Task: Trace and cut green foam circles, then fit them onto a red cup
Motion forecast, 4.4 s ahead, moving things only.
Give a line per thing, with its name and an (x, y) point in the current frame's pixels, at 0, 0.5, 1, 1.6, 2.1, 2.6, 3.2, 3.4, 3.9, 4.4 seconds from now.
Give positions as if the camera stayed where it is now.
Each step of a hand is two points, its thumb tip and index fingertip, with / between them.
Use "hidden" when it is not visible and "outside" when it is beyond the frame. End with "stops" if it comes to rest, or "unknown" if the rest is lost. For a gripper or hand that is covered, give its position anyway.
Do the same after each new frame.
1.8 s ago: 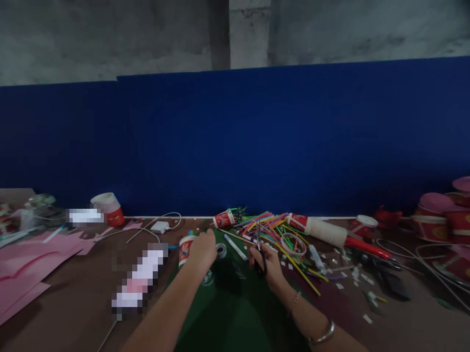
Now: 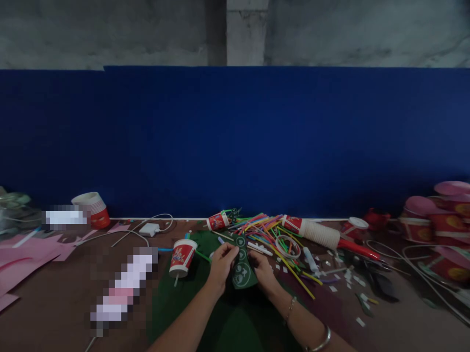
green foam piece with traced circles: (242, 265) (243, 265) (242, 266) (243, 266) (242, 265) (242, 265) (237, 266) (235, 267) (235, 267) (229, 269)

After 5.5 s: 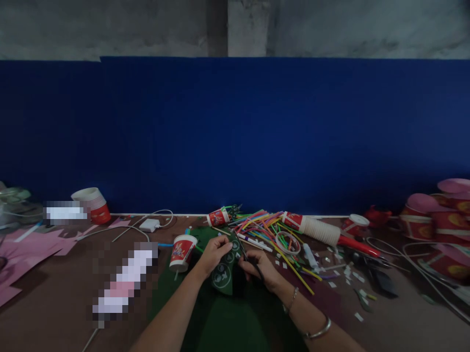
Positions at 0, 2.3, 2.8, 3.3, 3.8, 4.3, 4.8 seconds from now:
green foam piece with traced circles: (224, 266) hidden (218, 246) (217, 244) (217, 242) (217, 240) (220, 235)

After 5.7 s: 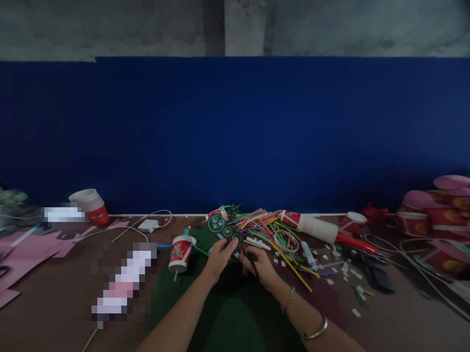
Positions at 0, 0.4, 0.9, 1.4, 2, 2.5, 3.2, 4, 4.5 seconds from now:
green foam piece with traced circles: (222, 229) (224, 227) (225, 226) (230, 220) stops

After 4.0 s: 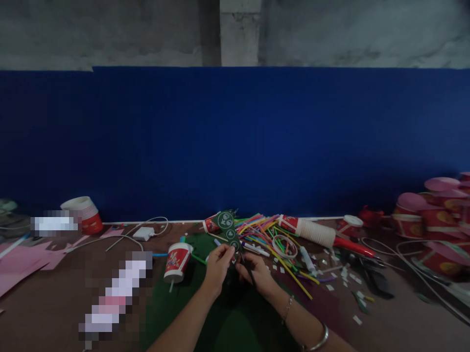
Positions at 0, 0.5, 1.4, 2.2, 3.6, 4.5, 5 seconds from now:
green foam piece with traced circles: (228, 227) (229, 227) (231, 227) (234, 227) (242, 229) (239, 230) (236, 229)
left hand: (235, 247)/(234, 259) (236, 247)/(233, 258) (236, 249)/(234, 259) (237, 250)/(232, 259) (235, 249)/(233, 259) (235, 247)/(232, 251) (229, 243)/(228, 247)

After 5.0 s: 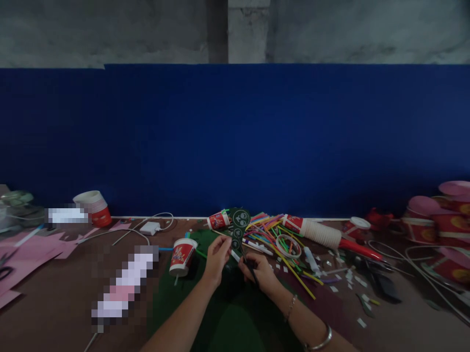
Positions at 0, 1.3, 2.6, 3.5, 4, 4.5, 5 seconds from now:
green foam piece with traced circles: (239, 226) (248, 230) (255, 250) stops
left hand: (233, 239)/(232, 243) (238, 244)/(231, 253) stops

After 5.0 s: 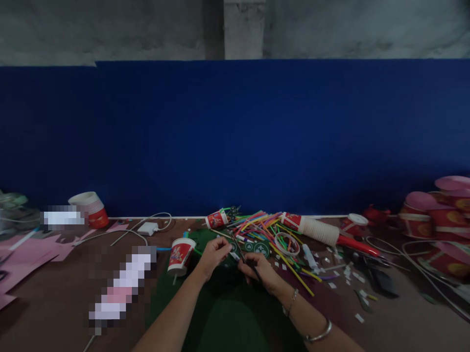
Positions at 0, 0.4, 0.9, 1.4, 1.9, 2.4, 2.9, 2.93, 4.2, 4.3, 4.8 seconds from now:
black-handled scissors: (245, 260) (245, 260) (244, 260) (244, 262) (243, 262) (246, 259) (252, 253) (252, 253) (269, 244) (266, 245) (247, 255)
green foam piece with traced circles: (255, 247) (255, 247) (255, 248) (255, 248) (255, 248) (254, 249) hidden hidden (253, 244) (252, 232) (237, 220)
small green foam circle: hidden hidden hidden hidden hidden (232, 247) (242, 251) (242, 251) hidden hidden hidden
left hand: (233, 245)/(228, 251) (234, 245)/(228, 250) (233, 245)/(228, 250) (232, 245)/(227, 250) (232, 246)/(227, 251) (233, 245)/(228, 251) (244, 254)/(240, 255) (244, 253)/(240, 254) (245, 247)/(250, 241) (243, 238)/(244, 236) (231, 228)/(227, 229)
right hand: (236, 267)/(242, 271) (235, 266)/(243, 271) (235, 268)/(241, 272) (236, 270)/(241, 272) (236, 271)/(241, 273) (238, 262)/(242, 266) (244, 253)/(247, 257) (244, 253)/(247, 258) (264, 237)/(263, 241) (260, 239)/(260, 242) (236, 263)/(240, 265)

